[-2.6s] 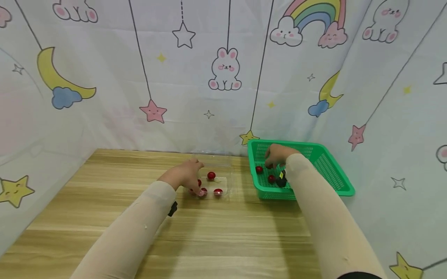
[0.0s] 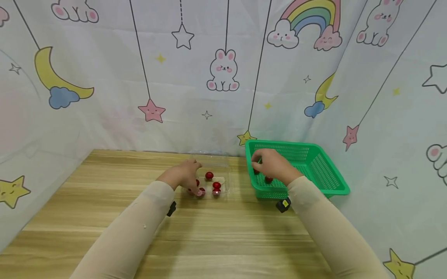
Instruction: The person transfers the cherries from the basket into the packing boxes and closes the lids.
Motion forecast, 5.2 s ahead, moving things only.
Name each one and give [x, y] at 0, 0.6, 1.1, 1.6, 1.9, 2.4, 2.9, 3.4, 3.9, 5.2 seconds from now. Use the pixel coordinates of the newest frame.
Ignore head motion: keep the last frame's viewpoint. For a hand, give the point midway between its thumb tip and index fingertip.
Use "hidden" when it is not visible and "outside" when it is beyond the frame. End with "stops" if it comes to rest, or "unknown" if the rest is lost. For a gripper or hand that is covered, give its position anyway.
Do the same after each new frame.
red cherry: [268, 180] [268, 178] [269, 176] [267, 171] [264, 163] [232, 166] [209, 184] [207, 187] stops
right hand: [246, 165] [259, 177] [262, 179] [259, 174] [255, 166] [225, 167] [204, 184] [204, 184] [223, 166] [250, 165]

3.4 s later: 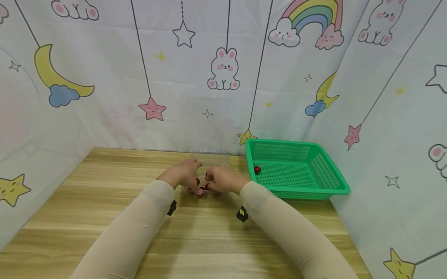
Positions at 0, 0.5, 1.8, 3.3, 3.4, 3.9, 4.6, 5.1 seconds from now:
red cherry: [257, 170] hidden [257, 169] [241, 153] [235, 157] [209, 176] [208, 181] [208, 181]
right hand: [204, 183] [223, 165] [251, 164] [235, 154] [229, 158] [205, 176] [217, 164] [226, 164]

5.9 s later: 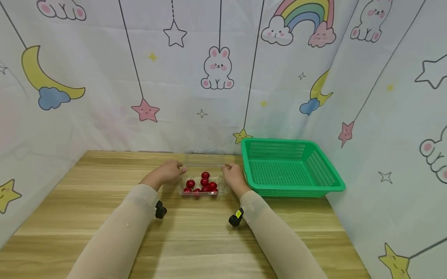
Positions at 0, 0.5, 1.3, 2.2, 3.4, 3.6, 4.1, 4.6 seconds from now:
right hand: [219, 164] [219, 164] [220, 162] [222, 163] [224, 172] stops

